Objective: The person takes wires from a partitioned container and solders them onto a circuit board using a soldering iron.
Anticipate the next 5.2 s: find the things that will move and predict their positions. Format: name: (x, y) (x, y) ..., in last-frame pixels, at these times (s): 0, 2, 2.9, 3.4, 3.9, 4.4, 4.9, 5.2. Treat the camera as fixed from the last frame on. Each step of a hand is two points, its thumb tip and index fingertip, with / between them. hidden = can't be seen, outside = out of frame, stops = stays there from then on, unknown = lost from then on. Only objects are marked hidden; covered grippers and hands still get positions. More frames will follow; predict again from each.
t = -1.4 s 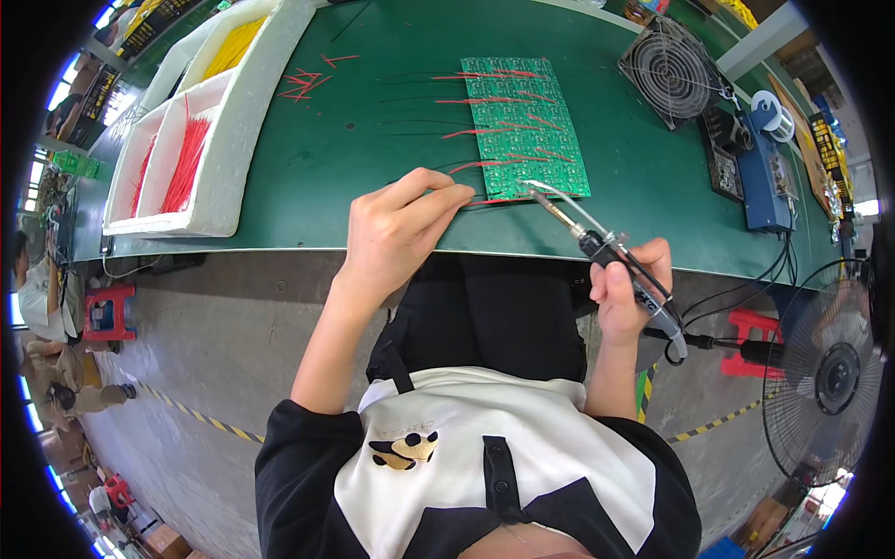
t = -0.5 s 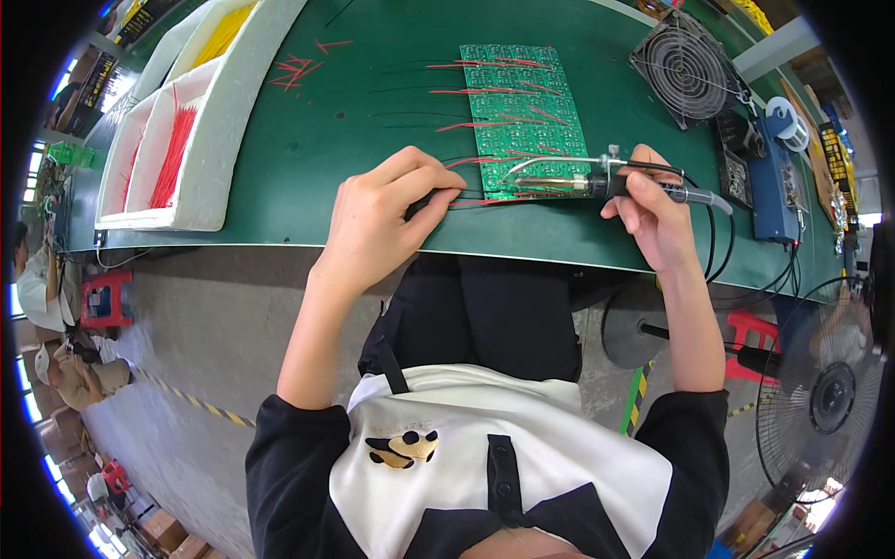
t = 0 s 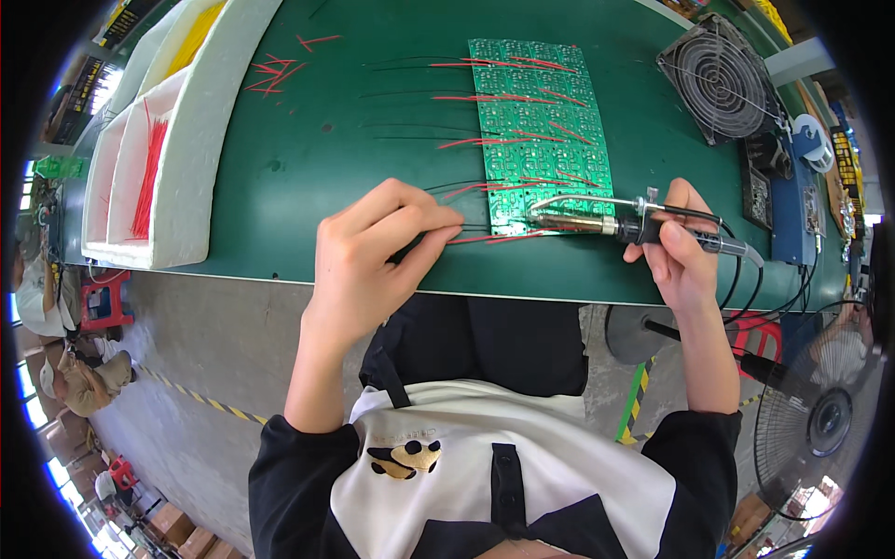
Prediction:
soldering iron with solder feed tube: (635, 231) (635, 241) (641, 240) (639, 244) (647, 210) (675, 103) (661, 120) (663, 122)
thin black wire: (482, 226) hidden (483, 231) (482, 233) (456, 224) (426, 220) stops
right hand: (668, 219)/(672, 225) (669, 230)/(672, 233) (676, 228)/(676, 231) (675, 231)/(677, 233) (687, 204)/(685, 210) (698, 114)/(687, 125) (681, 123)/(684, 140) (683, 120)/(682, 135)

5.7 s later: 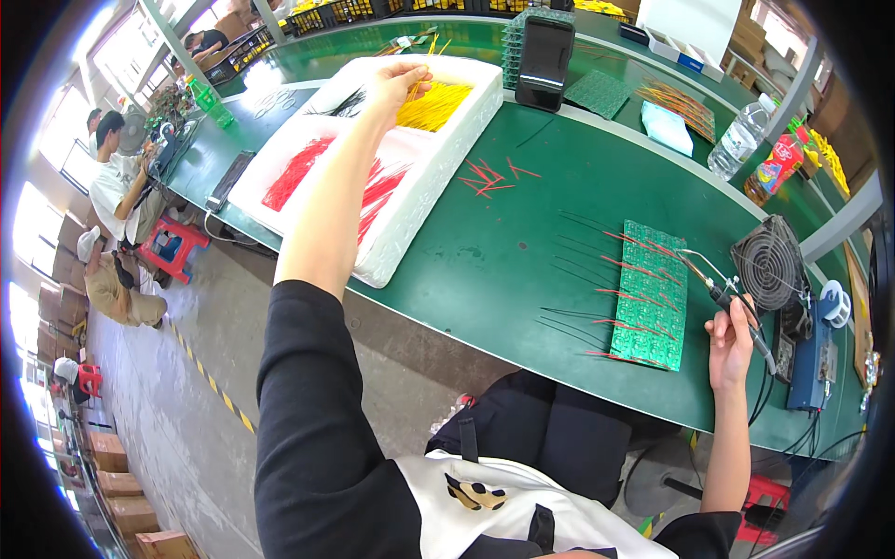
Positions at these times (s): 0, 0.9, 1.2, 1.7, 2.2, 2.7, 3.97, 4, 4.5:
soldering iron with solder feed tube: (723, 298) (732, 291) (737, 262) (700, 272) (696, 272) (695, 274) (706, 284) (706, 288) (700, 300)
bunch of yellow wires: (427, 67) (448, 26) (615, 186) (590, 213) (589, 212) (588, 212) (593, 173) (592, 168) (605, 229)
left hand: (424, 67)/(425, 68) (461, 54)/(461, 52) (609, 198)/(608, 189) (591, 218)/(595, 212) (590, 219)/(596, 214) (590, 221)/(595, 214) (588, 187)/(585, 182) (590, 187)/(586, 184) (598, 244)/(603, 238)
right hand: (738, 298)/(735, 309) (736, 294)/(732, 297) (743, 268)/(737, 270) (710, 267)/(711, 281) (706, 270)/(706, 281) (706, 272)/(707, 283) (724, 285)/(721, 299) (723, 287)/(721, 301) (712, 297)/(713, 309)

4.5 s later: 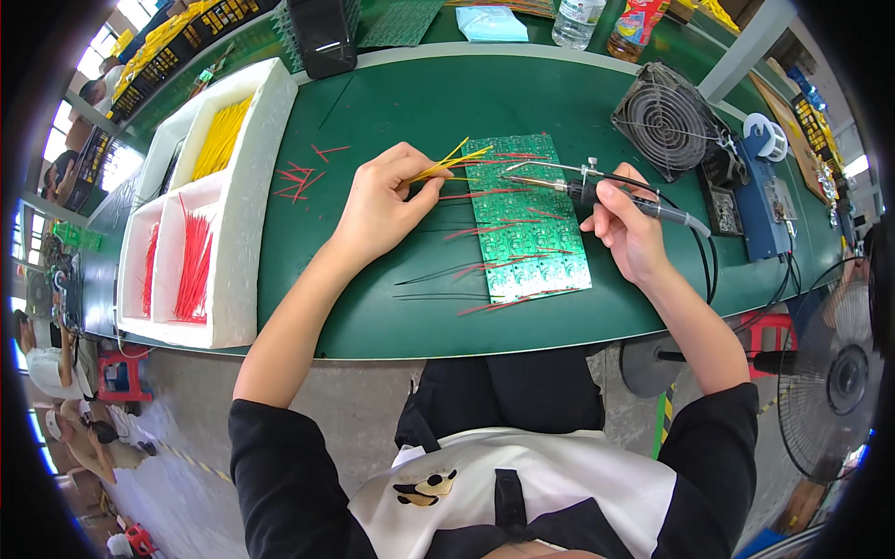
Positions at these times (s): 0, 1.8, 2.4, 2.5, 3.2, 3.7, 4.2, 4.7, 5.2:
soldering iron with solder feed tube: (590, 193) (579, 198) (590, 195) (594, 192) (614, 178) (614, 200) (609, 215) (599, 218) (598, 218)
bunch of yellow wires: (441, 166) (445, 177) (447, 179) (458, 177) (410, 100) (454, 167) (457, 189) (433, 179) (443, 196)
left hand: (439, 186)/(444, 176) (446, 192)/(448, 188) (449, 187)/(449, 178) (453, 184)/(454, 174) (410, 120)/(401, 131) (465, 193)/(458, 187) (450, 204)/(440, 207) (443, 217)/(436, 219) (442, 223)/(437, 225)
right hand: (603, 185)/(611, 197) (593, 193)/(604, 205) (605, 183)/(615, 196) (608, 181)/(619, 195) (629, 173)/(615, 160) (620, 199)/(615, 180) (625, 208)/(631, 222) (614, 208)/(622, 221) (615, 211)/(624, 223)

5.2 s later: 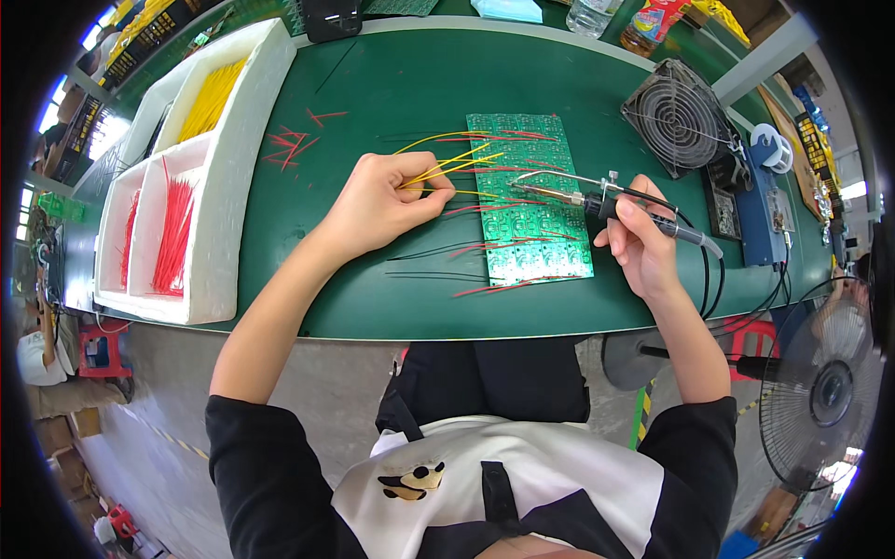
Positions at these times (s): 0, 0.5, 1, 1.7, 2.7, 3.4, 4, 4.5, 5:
soldering iron with solder feed tube: (604, 205) (602, 212) (608, 208) (615, 203) (610, 241) (606, 256) stops
bunch of yellow wires: (443, 169) (446, 172) (447, 173) (447, 177) (436, 215) (463, 228) stops
left hand: (440, 197)/(435, 199) (442, 194)/(432, 193) (443, 198)/(433, 195) (444, 197)/(432, 195) (422, 220)/(419, 220) (435, 239)/(444, 230) stops

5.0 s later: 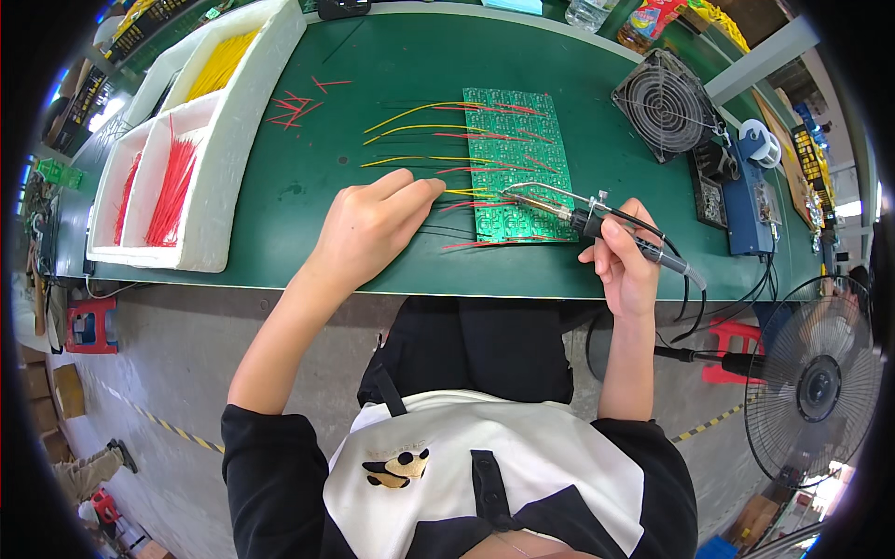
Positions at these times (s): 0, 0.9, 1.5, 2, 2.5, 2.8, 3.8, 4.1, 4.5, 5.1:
soldering iron with solder feed tube: (592, 224) (588, 226) (604, 219) (601, 234) (613, 251) (599, 254) (601, 252) (610, 244) (641, 204) (640, 198)
bunch of yellow wires: (456, 191) (453, 192) (401, 167) (383, 176) (463, 213) (460, 223) (464, 228) (463, 225) (422, 231) (422, 231)
left hand: (425, 201)/(433, 189) (421, 203)/(433, 191) (382, 183)/(385, 185) (354, 195)/(363, 199) (423, 220)/(440, 210) (426, 227)/(441, 219) (433, 234)/(447, 224) (435, 232)/(446, 220) (279, 164)/(275, 147) (191, 158)/(191, 161)
right hand: (611, 220)/(616, 233) (607, 221)/(613, 234) (617, 221)/(620, 230) (609, 236)/(609, 246) (630, 253)/(633, 256) (620, 250)/(622, 256) (622, 247)/(624, 259) (632, 241)/(633, 254) (655, 207)/(650, 211) (655, 205)/(646, 204)

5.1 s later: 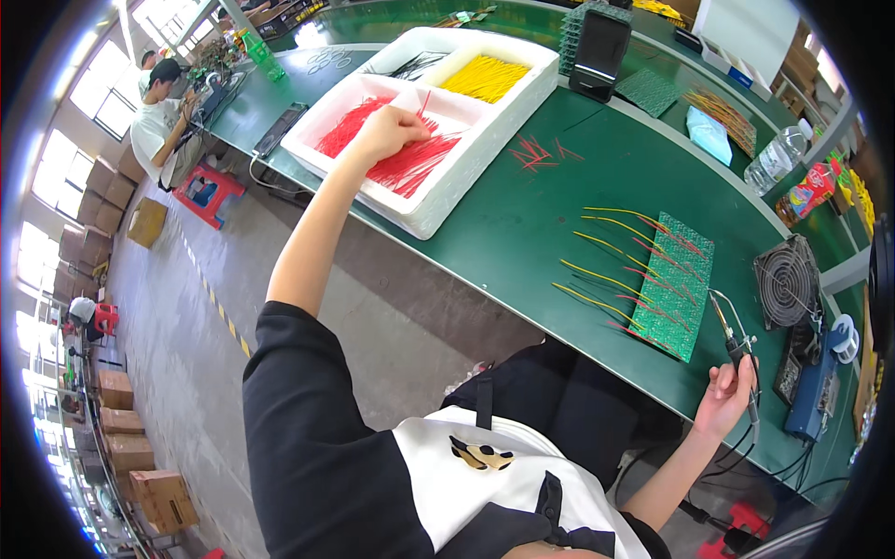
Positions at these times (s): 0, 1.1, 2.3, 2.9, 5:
soldering iron with solder feed tube: (740, 351) (742, 350) (764, 280) (726, 271) (725, 269)
bunch of red wires: hidden (427, 140) (641, 176) (629, 196) (630, 196)
left hand: (425, 136)/(422, 137) (428, 153)/(420, 151) (639, 192)/(633, 188) (631, 211)/(630, 210) (630, 209)/(631, 204)
right hand: (748, 361)/(742, 358) (751, 364)/(744, 361) (770, 285)/(763, 287) (737, 267)/(735, 279) (737, 267)/(734, 277)

